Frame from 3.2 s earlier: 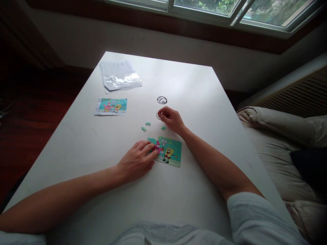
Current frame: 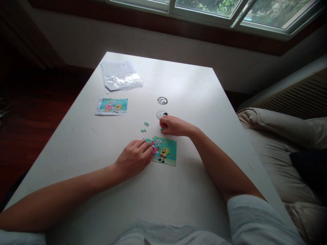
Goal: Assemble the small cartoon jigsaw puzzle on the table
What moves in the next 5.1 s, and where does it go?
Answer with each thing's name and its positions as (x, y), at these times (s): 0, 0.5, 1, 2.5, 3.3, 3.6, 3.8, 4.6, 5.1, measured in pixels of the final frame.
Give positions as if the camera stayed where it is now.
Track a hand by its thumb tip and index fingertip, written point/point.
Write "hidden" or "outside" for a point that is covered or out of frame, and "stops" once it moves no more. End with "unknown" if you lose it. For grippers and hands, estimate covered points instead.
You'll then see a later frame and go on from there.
small green puzzle piece: (144, 131) (144, 131) (144, 131) (150, 135) (151, 136) (152, 137) (152, 136) hidden hidden
small green puzzle piece: (162, 129) (152, 135) hidden hidden hidden hidden hidden (155, 129) (155, 128)
right hand: (165, 131)/(165, 129) (154, 136)/(151, 136) (152, 130)/(150, 131) (153, 134)/(150, 136) (153, 135)/(151, 137) (153, 137)/(154, 135) (152, 137)/(154, 135) (156, 123)/(156, 123) (157, 131)/(155, 129)

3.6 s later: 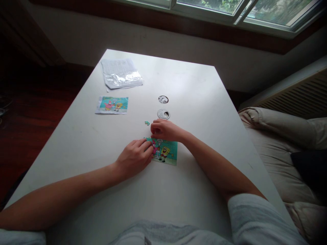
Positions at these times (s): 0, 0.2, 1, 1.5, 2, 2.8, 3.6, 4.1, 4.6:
small green puzzle piece: hidden hidden (156, 128) (155, 128) (154, 127) (150, 134) stops
right hand: (153, 136)/(155, 134) (153, 136)/(154, 134) (157, 122)/(157, 122) (158, 130)/(155, 128) (156, 127)/(152, 126) (151, 132)/(148, 133) stops

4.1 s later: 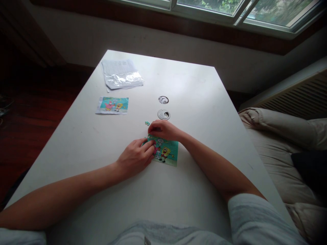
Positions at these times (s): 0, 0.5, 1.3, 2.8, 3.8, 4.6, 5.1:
small green puzzle piece: (147, 123) (147, 123) (147, 123) (147, 134) (146, 134) hidden hidden
left hand: (152, 154)/(154, 151) (152, 153)/(154, 151) (151, 153)/(154, 151) (152, 154)/(154, 152) (152, 154)/(153, 153) (155, 151)/(156, 149) (154, 149)/(156, 143)
right hand: (151, 133)/(150, 134) (151, 133)/(150, 135) (150, 134)/(151, 133) (149, 130)/(146, 133) (148, 133)/(146, 134) (149, 128)/(148, 129) (165, 154)/(164, 144)

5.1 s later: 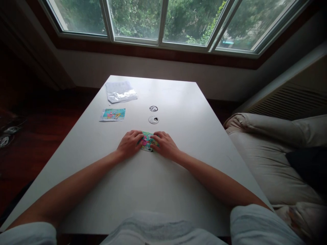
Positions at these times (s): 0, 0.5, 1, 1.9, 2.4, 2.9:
cartoon jigsaw puzzle: (150, 142) (159, 138) (163, 133) (162, 130) (170, 127) (178, 119)
left hand: (143, 141)/(145, 138) (153, 144)/(155, 135) (157, 136)/(159, 127) (159, 133)/(159, 124) (155, 131)/(157, 124) (150, 128)/(151, 121)
right hand: (151, 145)/(150, 138) (166, 140)/(163, 134) (163, 142)/(162, 129) (161, 131)/(163, 122) (171, 127)/(173, 119) (170, 125)/(173, 118)

